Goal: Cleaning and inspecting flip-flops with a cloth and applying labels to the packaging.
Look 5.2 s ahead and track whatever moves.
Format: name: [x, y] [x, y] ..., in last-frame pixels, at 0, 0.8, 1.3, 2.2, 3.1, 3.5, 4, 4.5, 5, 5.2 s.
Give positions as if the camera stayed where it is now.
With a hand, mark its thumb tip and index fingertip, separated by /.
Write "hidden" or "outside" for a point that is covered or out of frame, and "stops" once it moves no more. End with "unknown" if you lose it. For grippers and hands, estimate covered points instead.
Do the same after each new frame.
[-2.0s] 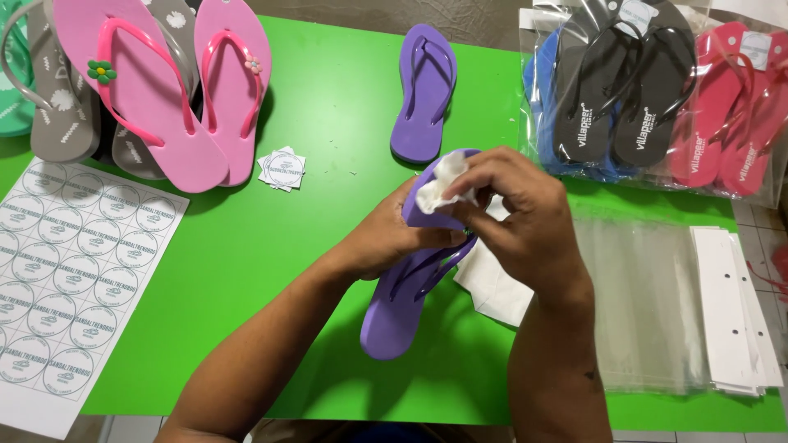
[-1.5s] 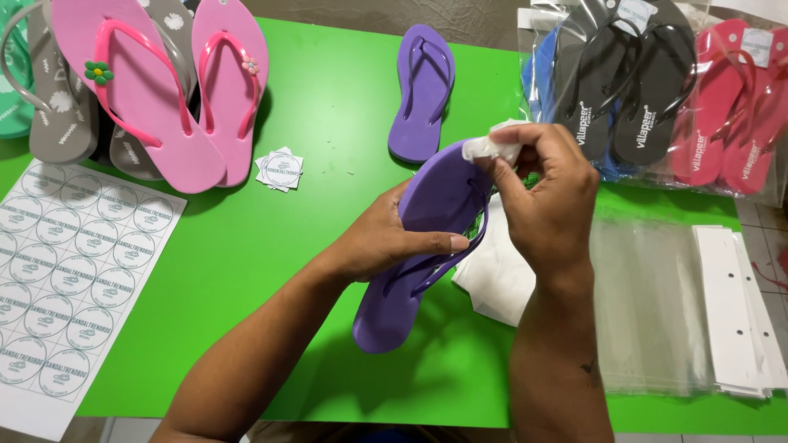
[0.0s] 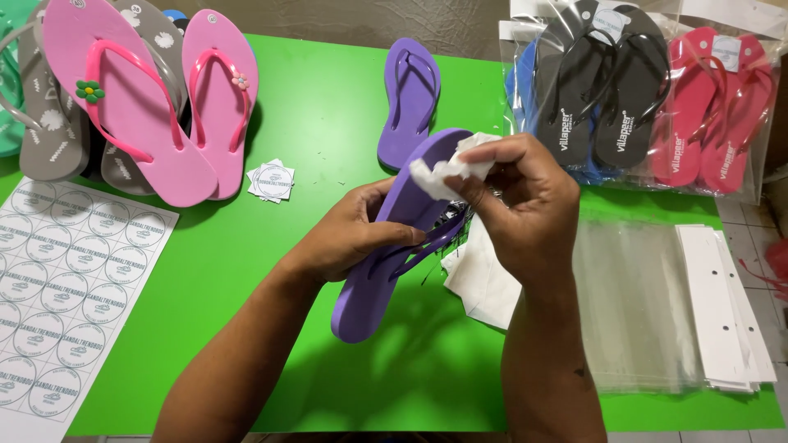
purple flip-flop: [398, 236] [410, 234] [408, 222] [400, 218] [351, 184] [351, 190] [375, 209] [399, 239] [397, 229] [380, 210]
crumpled white wiping cloth: [451, 169] [530, 135] [475, 198] [496, 181] [422, 235] [421, 207] [410, 194] [485, 151] [499, 149] [417, 202]
left hand: [422, 240]/[437, 197] [425, 225]/[439, 206] [447, 246]/[425, 158] [411, 208]/[391, 162] [365, 179]/[341, 131] [364, 180]/[344, 141] [388, 197]/[375, 149] [405, 226]/[408, 171] [400, 220]/[404, 164] [382, 199]/[377, 146]
right hand: [450, 177]/[466, 162] [531, 131]/[559, 129] [455, 162]/[456, 189] [477, 156]/[469, 139] [423, 239]/[440, 220] [426, 211]/[433, 207] [397, 190]/[402, 170] [472, 141]/[486, 136] [481, 141]/[495, 135] [407, 195]/[413, 181]

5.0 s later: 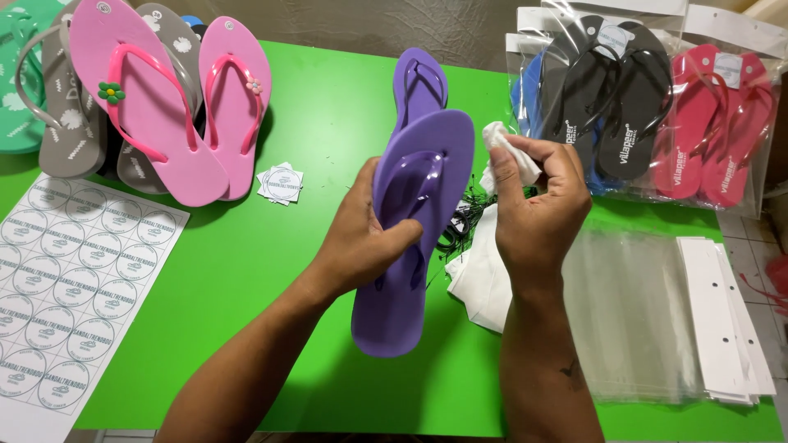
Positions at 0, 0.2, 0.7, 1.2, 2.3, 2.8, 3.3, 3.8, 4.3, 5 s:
purple flip-flop: [406, 231] [390, 213] [404, 238] [417, 221] [378, 163] [287, 146] [306, 147] [335, 145] [358, 147] [399, 195]
crumpled white wiping cloth: [507, 156] [427, 206] [470, 173] [508, 160] [401, 227] [370, 244] [418, 198] [412, 209] [429, 198] [438, 187]
left hand: [409, 223]/[415, 168] [392, 202]/[389, 150] [412, 227]/[414, 173] [424, 171]/[442, 172] [317, 144]/[389, 132] [239, 186]/[244, 158] [258, 166]/[292, 123] [372, 148]/[324, 130] [365, 163]/[298, 112] [391, 197]/[361, 122]
right hand: [490, 148]/[503, 143] [417, 198]/[423, 185] [454, 161]/[462, 155] [487, 149]/[499, 144] [388, 228]/[388, 208] [356, 249]/[362, 231] [406, 189]/[414, 185] [394, 206]/[404, 193] [412, 194]/[421, 181] [425, 174]/[431, 163]

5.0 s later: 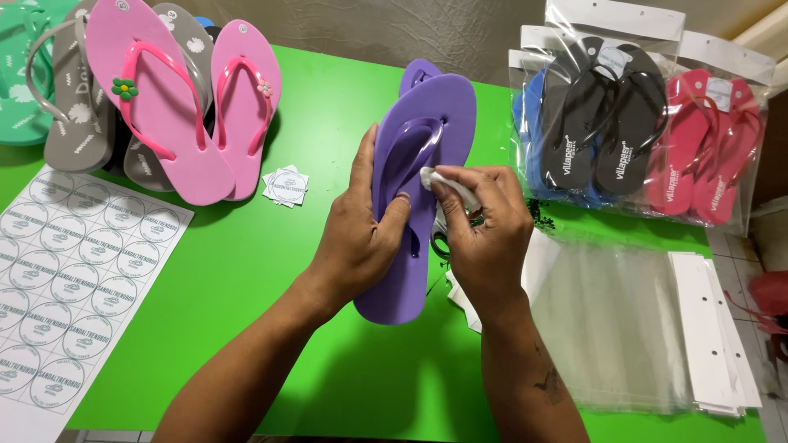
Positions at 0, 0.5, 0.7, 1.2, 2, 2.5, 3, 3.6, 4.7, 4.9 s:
purple flip-flop: [409, 198] [442, 240] [446, 240] [374, 238] [375, 223] [358, 212] [352, 212] [387, 251] [392, 255] [402, 263]
crumpled white wiping cloth: [448, 192] [540, 163] [551, 163] [461, 182] [380, 262] [371, 281] [366, 289] [447, 244] [437, 247] [437, 256]
left hand: [401, 200]/[375, 126] [435, 230]/[429, 150] [453, 235]/[435, 156] [386, 218]/[381, 230] [343, 203]/[386, 208] [318, 190]/[371, 201] [314, 189]/[365, 201] [381, 230]/[404, 215] [385, 242]/[393, 201] [397, 251]/[405, 209]
right hand: [436, 179]/[442, 168] [529, 150]/[535, 142] [540, 148]/[544, 143] [448, 174]/[455, 166] [376, 262]/[378, 253] [366, 281]/[364, 269] [359, 290]/[357, 278] [434, 238]/[441, 225] [430, 244]/[426, 230] [430, 247]/[423, 231]

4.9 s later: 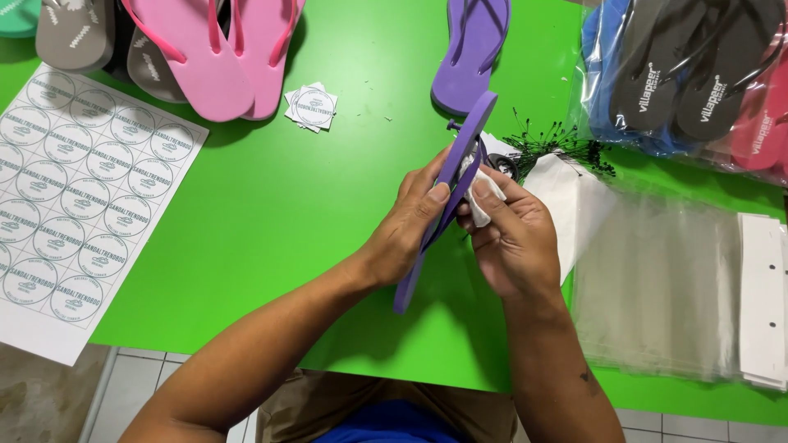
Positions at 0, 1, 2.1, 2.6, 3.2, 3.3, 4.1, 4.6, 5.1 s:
purple flip-flop: [445, 201] [450, 164] [387, 140] [437, 182] [416, 214] [415, 217] [433, 195] [400, 144] [372, 123]
crumpled white wiping cloth: [484, 197] [491, 190] [447, 208] [490, 188] [551, 176] [550, 170] [539, 172] [434, 210] [426, 226]
left hand: [445, 184]/[455, 138] [394, 139]/[405, 124] [391, 128]/[379, 129] [440, 174]/[421, 121] [417, 217]/[442, 148] [414, 213]/[437, 151] [435, 195]/[441, 130] [397, 139]/[376, 90] [375, 120]/[361, 98]
right hand: [478, 186]/[469, 167] [469, 192]/[469, 174] [443, 205]/[446, 192] [484, 179]/[487, 171] [550, 160]/[547, 155] [548, 156]/[549, 152] [531, 163]/[542, 159] [419, 209]/[427, 198] [410, 226]/[414, 214]

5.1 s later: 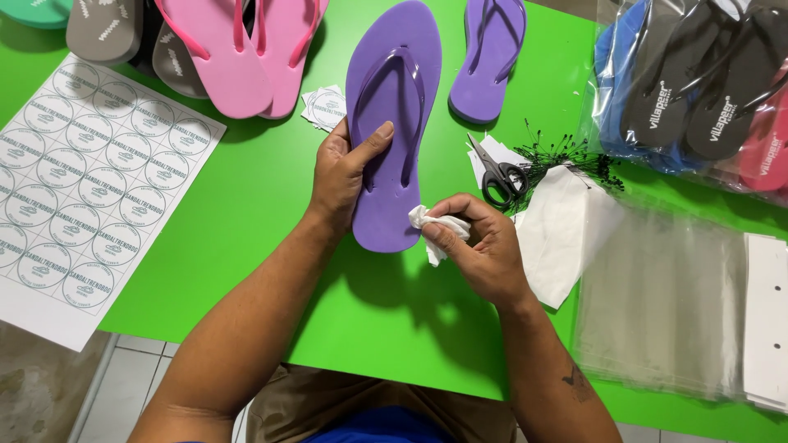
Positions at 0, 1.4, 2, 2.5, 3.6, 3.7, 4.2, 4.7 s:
purple flip-flop: [390, 127] [442, 205] [389, 157] [332, 180] [325, 184] [324, 185] [307, 198] [295, 191]
crumpled white wiping cloth: [438, 230] [533, 178] [434, 213] stops
left hand: [394, 125]/[380, 102] [465, 184]/[454, 196] [368, 112]/[375, 109] [318, 128]/[324, 124] [347, 148]/[356, 109] [350, 142]/[351, 114] [323, 132]/[328, 130] [296, 138]/[339, 86]
right hand: [423, 229]/[427, 218] [520, 167]/[531, 169] [427, 209]/[434, 203] [425, 212]/[429, 206] stops

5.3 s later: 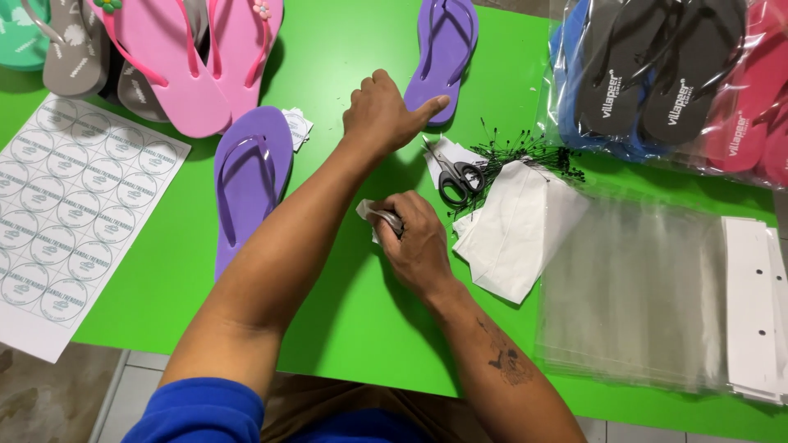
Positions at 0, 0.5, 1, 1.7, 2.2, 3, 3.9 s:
purple flip-flop: [441, 59] [425, 54] [438, 89] [418, 186] [424, 228] [433, 235] [417, 185]
crumpled white wiping cloth: [378, 218] [380, 214] [490, 186] [460, 221] [492, 190] [481, 207] [463, 218]
left hand: [445, 99]/[384, 86] [435, 84]/[412, 104] [436, 157]/[422, 174] [428, 151]/[419, 160] [439, 192]/[438, 189] [447, 199]/[448, 193] [404, 157]/[417, 154]
right hand: [379, 218]/[383, 212] [378, 215]/[383, 210] [500, 178]/[500, 163] [447, 196]/[456, 199] [494, 190]/[501, 161] [488, 187]/[483, 203] [456, 194]/[463, 191]

